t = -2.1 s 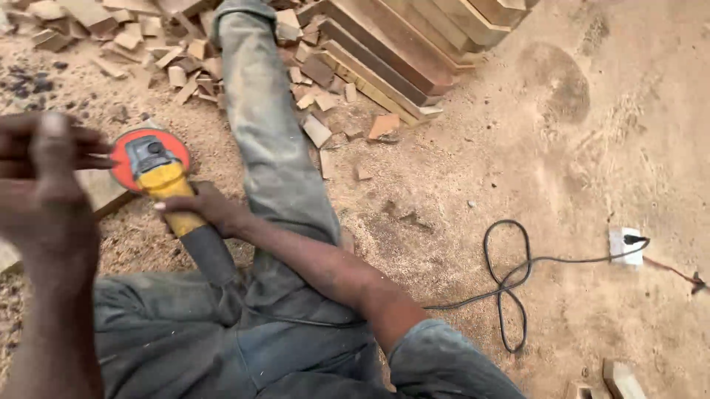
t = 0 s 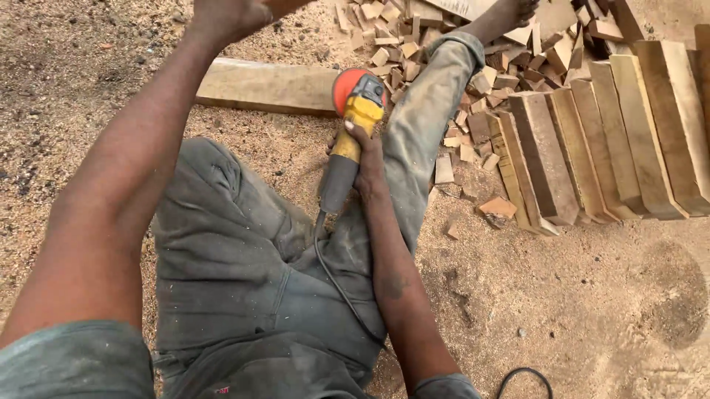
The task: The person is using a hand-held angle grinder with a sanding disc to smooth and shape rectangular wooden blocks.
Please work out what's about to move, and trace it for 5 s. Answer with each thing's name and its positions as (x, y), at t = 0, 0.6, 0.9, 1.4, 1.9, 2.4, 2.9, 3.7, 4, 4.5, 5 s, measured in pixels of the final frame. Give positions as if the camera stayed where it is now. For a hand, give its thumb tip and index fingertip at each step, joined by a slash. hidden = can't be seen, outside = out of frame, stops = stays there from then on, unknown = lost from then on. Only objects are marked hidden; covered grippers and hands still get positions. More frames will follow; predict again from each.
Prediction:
yellow angle grinder with orange disc: (357, 122) (341, 109) (287, 105) (290, 106) (352, 93) (317, 98) (300, 105) (371, 91) (380, 87) (372, 89) (309, 101)
reddish-brown wooden block with pointed end: (286, 6) (306, 92) (312, 90) (312, 90) (306, 94) (304, 96) (308, 95) (305, 100) (306, 98) (303, 96) (292, 96)
left hand: (256, 15)/(254, 1) (257, 129)/(242, 94) (258, 127)/(246, 93) (259, 128)/(247, 92) (258, 129)/(248, 93) (260, 131)/(249, 96) (260, 133)/(250, 97) (254, 132)/(244, 97) (254, 131)/(243, 96) (251, 128)/(240, 92) (250, 127)/(237, 93)
right hand: (349, 125)/(340, 130) (334, 115)/(333, 118) (277, 111)/(281, 110) (277, 109)/(281, 116) (339, 92)/(342, 100) (306, 101)/(310, 107) (287, 107)/(291, 114) (360, 88)/(362, 95) (369, 83)/(369, 89) (361, 87)/(361, 95) (296, 103)/(300, 106)

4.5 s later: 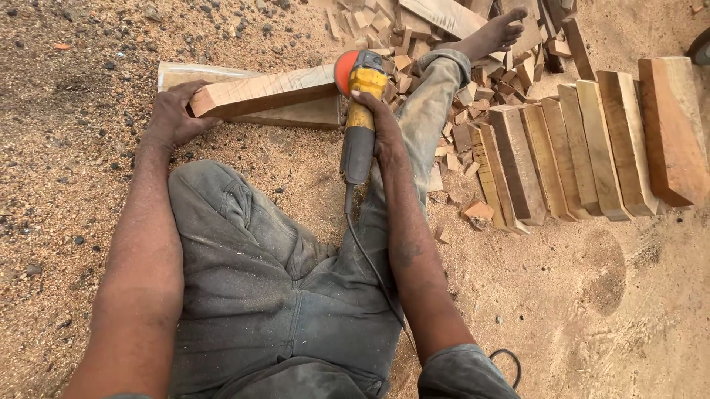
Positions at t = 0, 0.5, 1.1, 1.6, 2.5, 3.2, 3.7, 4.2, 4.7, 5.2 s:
yellow angle grinder with orange disc: (365, 95) (300, 107) (341, 95) (377, 100) (359, 126) (290, 101) (314, 89) (295, 94) (276, 101) (296, 100)
reddish-brown wooden block with pointed end: (280, 91) (266, 90) (274, 89) (279, 87) (235, 93) (244, 95) stops
left hand: (221, 126)/(204, 83) (219, 124)/(201, 84) (222, 122)/(205, 82) (222, 121)/(204, 80) (160, 103)/(165, 128) (153, 66)/(130, 84) (155, 71)/(159, 101) (155, 68)/(158, 98) (154, 68)/(156, 98) (156, 68)/(163, 99)
right hand: (356, 94)/(351, 99) (288, 111)/(288, 110) (330, 97)/(326, 100) (370, 96)/(365, 99) (355, 129)/(345, 127) (279, 108)/(280, 109) (301, 90)/(301, 94) (281, 102)/(282, 104) (265, 107)/(266, 110) (284, 104)/(284, 108)

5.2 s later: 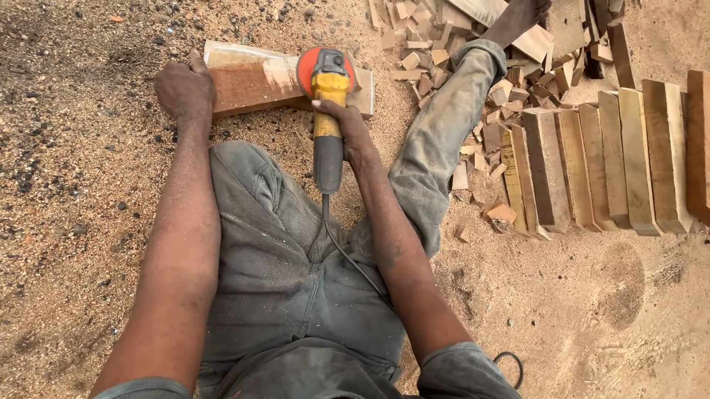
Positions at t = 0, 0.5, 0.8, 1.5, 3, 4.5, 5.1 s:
yellow angle grinder with orange disc: (330, 100) (359, 106) (327, 115) (352, 114) (371, 108) (413, 119) (369, 106)
reddish-brown wooden block with pointed end: (276, 83) (282, 84) (279, 85) (281, 83) (283, 74) (309, 96) (295, 91)
left hand: (193, 52)/(196, 85) (195, 56)/(196, 86) (198, 58)/(198, 85) (199, 58)/(198, 84) (194, 49)/(197, 81) (275, 129)/(248, 64) (251, 123)/(247, 61)
right hand: (318, 103)/(316, 105) (350, 105)/(345, 109) (314, 123)/(313, 124) (338, 118)/(335, 121) (363, 105)/(358, 105) (407, 119)/(396, 119) (358, 110)/(352, 110)

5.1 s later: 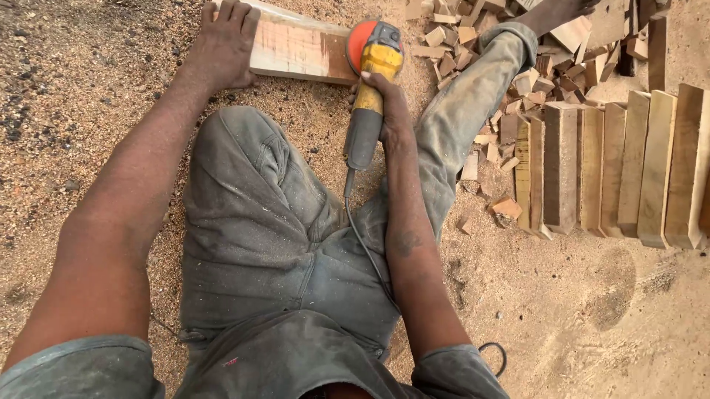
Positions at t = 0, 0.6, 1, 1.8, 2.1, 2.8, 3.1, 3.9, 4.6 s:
yellow angle grinder with orange disc: (377, 74) (397, 83) (360, 83) (398, 93) (354, 98) (350, 98) (403, 95) (387, 83) (371, 80)
left hand: (253, 82)/(252, 12) (238, 74)/(250, 20) (234, 72)/(245, 15) (233, 73)/(248, 15) (235, 73)/(248, 12) (232, 70)/(245, 12) (233, 72)/(245, 13) (234, 75)/(236, 16) (234, 69)/(239, 13)
right hand: (366, 76)/(360, 77) (387, 81)/(383, 82) (348, 86)/(345, 88) (389, 91)/(381, 93) (341, 102)/(340, 101) (337, 103)/(333, 106) (391, 94)/(385, 94) (379, 80)/(373, 83) (358, 80)/(357, 79)

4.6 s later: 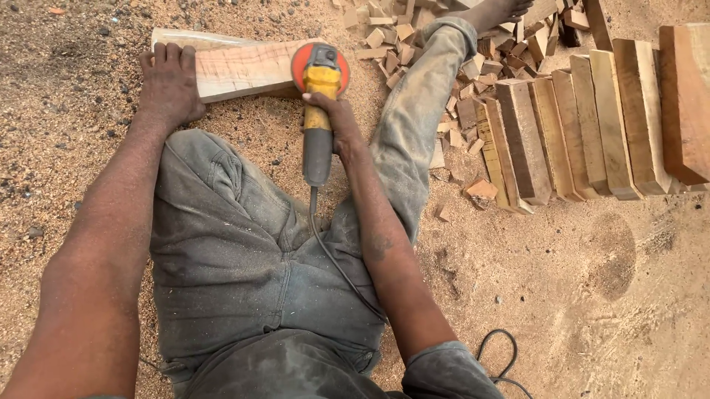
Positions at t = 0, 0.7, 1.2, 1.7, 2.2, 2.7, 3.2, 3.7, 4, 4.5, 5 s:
yellow angle grinder with orange disc: (321, 94) (341, 87) (357, 111) (388, 109) (373, 107) (259, 103) (222, 106) (276, 109) (316, 105) (372, 102) (384, 103)
reddish-brown wooden block with pointed end: (247, 69) (246, 74) (243, 81) (260, 78) (261, 84) (271, 86) (271, 89) (265, 86) (260, 85) (260, 83) (239, 90)
left hand: (192, 107)/(188, 54) (193, 113)/(184, 59) (169, 88)/(142, 98) (201, 90)/(164, 59) (209, 107)/(178, 58) (216, 113)/(182, 61) (216, 112)/(183, 62) (211, 112)/(182, 69) (206, 109)/(176, 61) (202, 109)/(175, 62) (171, 131)/(158, 55)
right hand: (307, 97)/(308, 96) (330, 85)/(327, 88) (344, 112)/(342, 109) (383, 113)/(369, 113) (370, 104)/(365, 105) (247, 106)/(248, 113) (209, 107)/(214, 116) (266, 110)/(264, 119) (307, 105)/(305, 110) (367, 96)/(359, 103) (383, 104)/(368, 105)

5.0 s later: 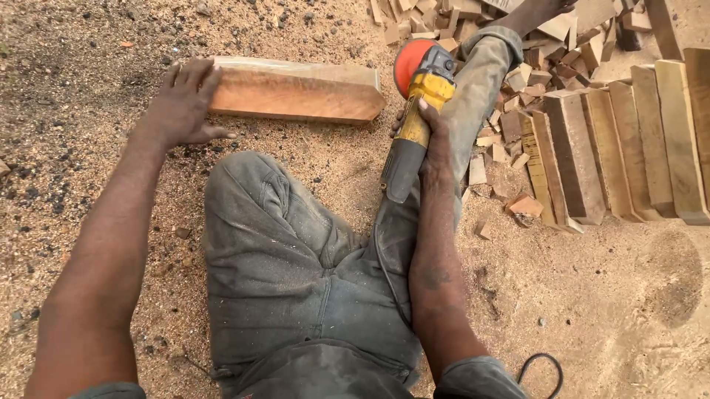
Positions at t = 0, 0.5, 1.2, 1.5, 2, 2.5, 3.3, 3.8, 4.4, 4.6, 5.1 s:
yellow angle grinder with orange disc: (425, 103) (386, 107) (386, 104) (365, 106) (384, 107) (358, 114) (346, 111) (381, 101) (387, 113) (386, 121) (425, 117)
reddish-brown wooden block with pointed end: (286, 95) (302, 93) (301, 89) (301, 89) (298, 85) (298, 83) (297, 85) (300, 84) (297, 82) (290, 71) (310, 63)
left hand: (226, 133)/(218, 66) (271, 131)/(244, 67) (246, 113)/(247, 65) (246, 114)/(245, 63) (243, 112)/(243, 64) (242, 107)/(244, 61) (244, 110)/(244, 60) (246, 107)/(243, 62) (273, 122)/(237, 65) (267, 114)/(221, 70) (340, 131)/(311, 122)
right hand: (423, 104)/(409, 106) (375, 108)/(372, 110) (376, 102)/(372, 104) (354, 108)/(352, 112) (371, 111)/(368, 114) (350, 119)/(347, 121) (335, 116)/(334, 117) (372, 98)/(366, 102) (378, 110)/(373, 111) (377, 120)/(373, 117) (418, 121)/(405, 117)

